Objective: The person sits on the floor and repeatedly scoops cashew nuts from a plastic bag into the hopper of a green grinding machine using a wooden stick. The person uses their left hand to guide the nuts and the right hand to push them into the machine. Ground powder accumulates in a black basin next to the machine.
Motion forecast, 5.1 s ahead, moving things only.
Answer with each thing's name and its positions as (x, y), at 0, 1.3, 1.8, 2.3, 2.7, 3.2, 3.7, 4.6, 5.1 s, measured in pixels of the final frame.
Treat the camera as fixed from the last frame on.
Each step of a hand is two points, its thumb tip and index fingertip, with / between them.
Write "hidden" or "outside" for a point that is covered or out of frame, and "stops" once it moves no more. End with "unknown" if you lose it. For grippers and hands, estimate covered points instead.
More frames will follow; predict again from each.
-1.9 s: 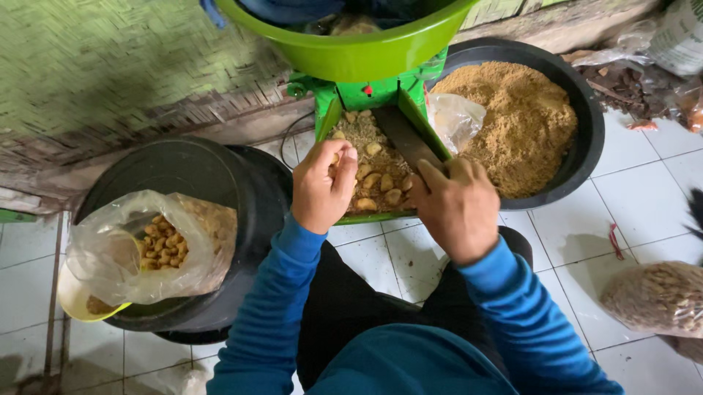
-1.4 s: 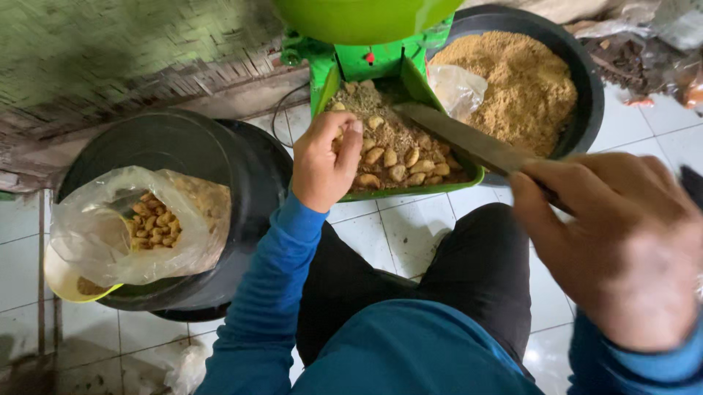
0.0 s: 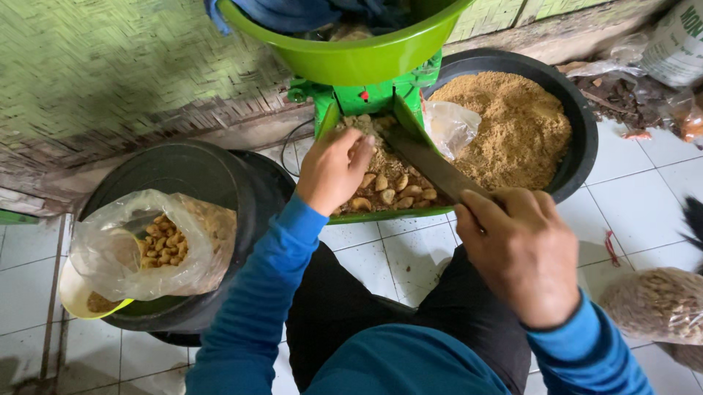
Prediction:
flat wooden stick: (442, 174) (409, 154) (466, 180) (473, 192) (439, 180) (410, 161) (398, 149) (423, 168) (464, 186)
left hand: (371, 141)/(362, 141) (366, 180)/(369, 164) (363, 176)/(364, 161) (359, 176)/(362, 164) (360, 173)/(360, 161) (355, 173)/(355, 161) (352, 172)/(350, 161) (349, 173)/(340, 159) (351, 181)/(345, 164)
right hand: (462, 211)/(468, 195) (417, 186)/(424, 175) (508, 209)/(517, 207) (511, 210)/(525, 204) (463, 212)/(471, 206) (422, 196)/(429, 187) (406, 178)/(412, 176) (436, 195)/(452, 193) (497, 200)/(514, 194)

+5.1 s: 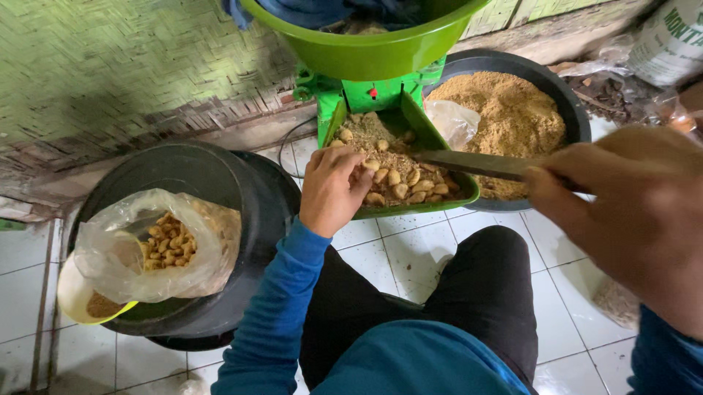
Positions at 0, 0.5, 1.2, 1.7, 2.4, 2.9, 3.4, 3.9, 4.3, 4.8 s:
flat wooden stick: (494, 166) (443, 162) (438, 156) (438, 158) (432, 160) (413, 144) (413, 146) (409, 143) (429, 151) (476, 173)
left hand: (369, 173)/(362, 156) (368, 173)/(360, 159) (365, 174)/(359, 161) (364, 175)/(358, 163) stops
right hand: (529, 177)/(544, 171) (460, 192)/(472, 187) (456, 187)/(465, 181) (454, 188)/(460, 180) (450, 201)/(456, 188) (418, 176)/(425, 169) (422, 176)/(428, 174) (414, 174)/(423, 169) (448, 184)/(457, 179) (516, 181)/(532, 183)

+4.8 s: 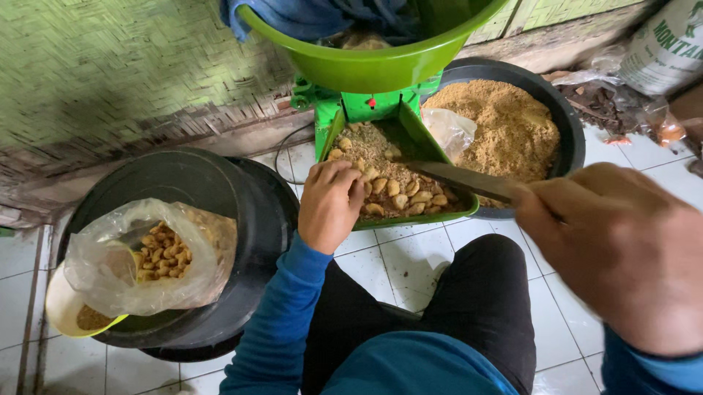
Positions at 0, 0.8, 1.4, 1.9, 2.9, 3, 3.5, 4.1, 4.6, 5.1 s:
flat wooden stick: (481, 184) (420, 157) (412, 153) (423, 158) (473, 189) (455, 181) (428, 168) (409, 154) (408, 152) (449, 169)
right hand: (521, 193)/(536, 194) (429, 192)/(438, 186) (421, 186)/(429, 181) (438, 194)/(442, 182) (516, 220)/(526, 206) (486, 213)/(496, 198) (449, 210)/(457, 195) (416, 183)/(422, 176) (413, 183)/(422, 177) (479, 195)/(490, 188)

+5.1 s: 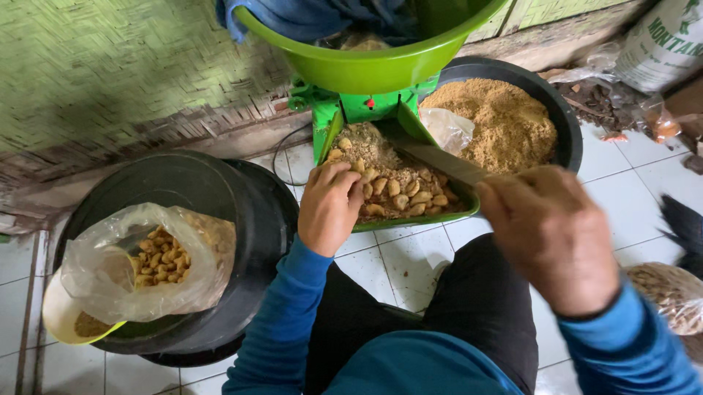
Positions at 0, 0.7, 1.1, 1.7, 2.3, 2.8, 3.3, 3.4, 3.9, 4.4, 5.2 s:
flat wooden stick: (453, 166) (488, 166) (484, 168) (485, 186) (423, 162) (409, 152) (407, 151) (409, 154) (474, 176) (504, 180) (435, 175)
right hand: (483, 190)/(494, 183) (528, 172)/(543, 163) (530, 184)/(544, 171) (531, 215)/(544, 206) (441, 203)/(448, 191) (416, 182)/(423, 179) (411, 188)/(421, 180) (413, 188)/(424, 184) (509, 194)/(524, 197) (556, 181)/(572, 187) (457, 219)/(468, 210)

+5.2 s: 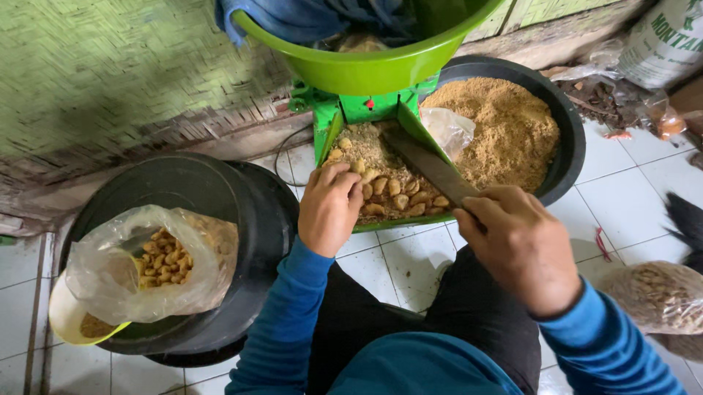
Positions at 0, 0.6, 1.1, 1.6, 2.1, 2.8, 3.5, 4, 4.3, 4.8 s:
flat wooden stick: (438, 172) (410, 152) (411, 151) (455, 170) (512, 172) (483, 188) (431, 170) (412, 154) (409, 151) (414, 155)
right hand: (461, 215)/(471, 206) (420, 184)/(427, 180) (420, 188)/(426, 180) (484, 203)/(490, 193) (573, 169)/(578, 169) (521, 211)/(533, 204) (451, 214)/(458, 199) (423, 191)/(426, 182) stops

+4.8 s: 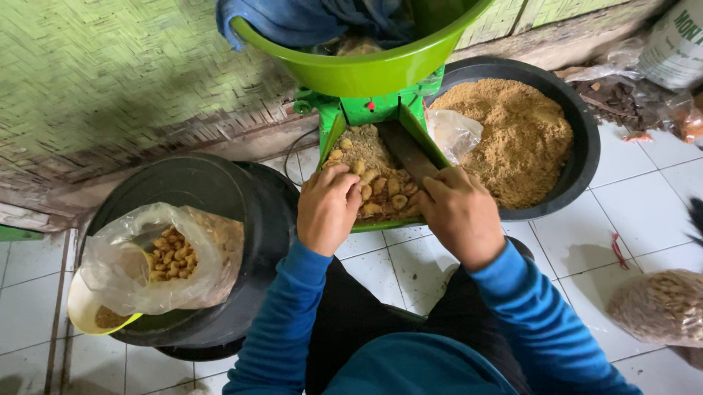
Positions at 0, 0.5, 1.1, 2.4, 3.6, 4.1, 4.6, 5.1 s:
flat wooden stick: (412, 155) (451, 184) (412, 156) (407, 151) (473, 188) (480, 185) (450, 170) (422, 160)
left hand: (358, 187)/(355, 179) (359, 188)/(355, 178) (359, 187)/(355, 178) (360, 188)/(356, 179) (367, 128)/(365, 128) (371, 129)/(372, 129) (357, 135)/(368, 127) (371, 193)/(361, 164)
right hand: (419, 191)/(425, 182) (485, 222)/(489, 209) (426, 192)/(429, 180) (416, 188)/(419, 182) (516, 224)/(523, 218) (515, 227)/(523, 218) (471, 218)/(478, 198) (440, 207)/(442, 191)

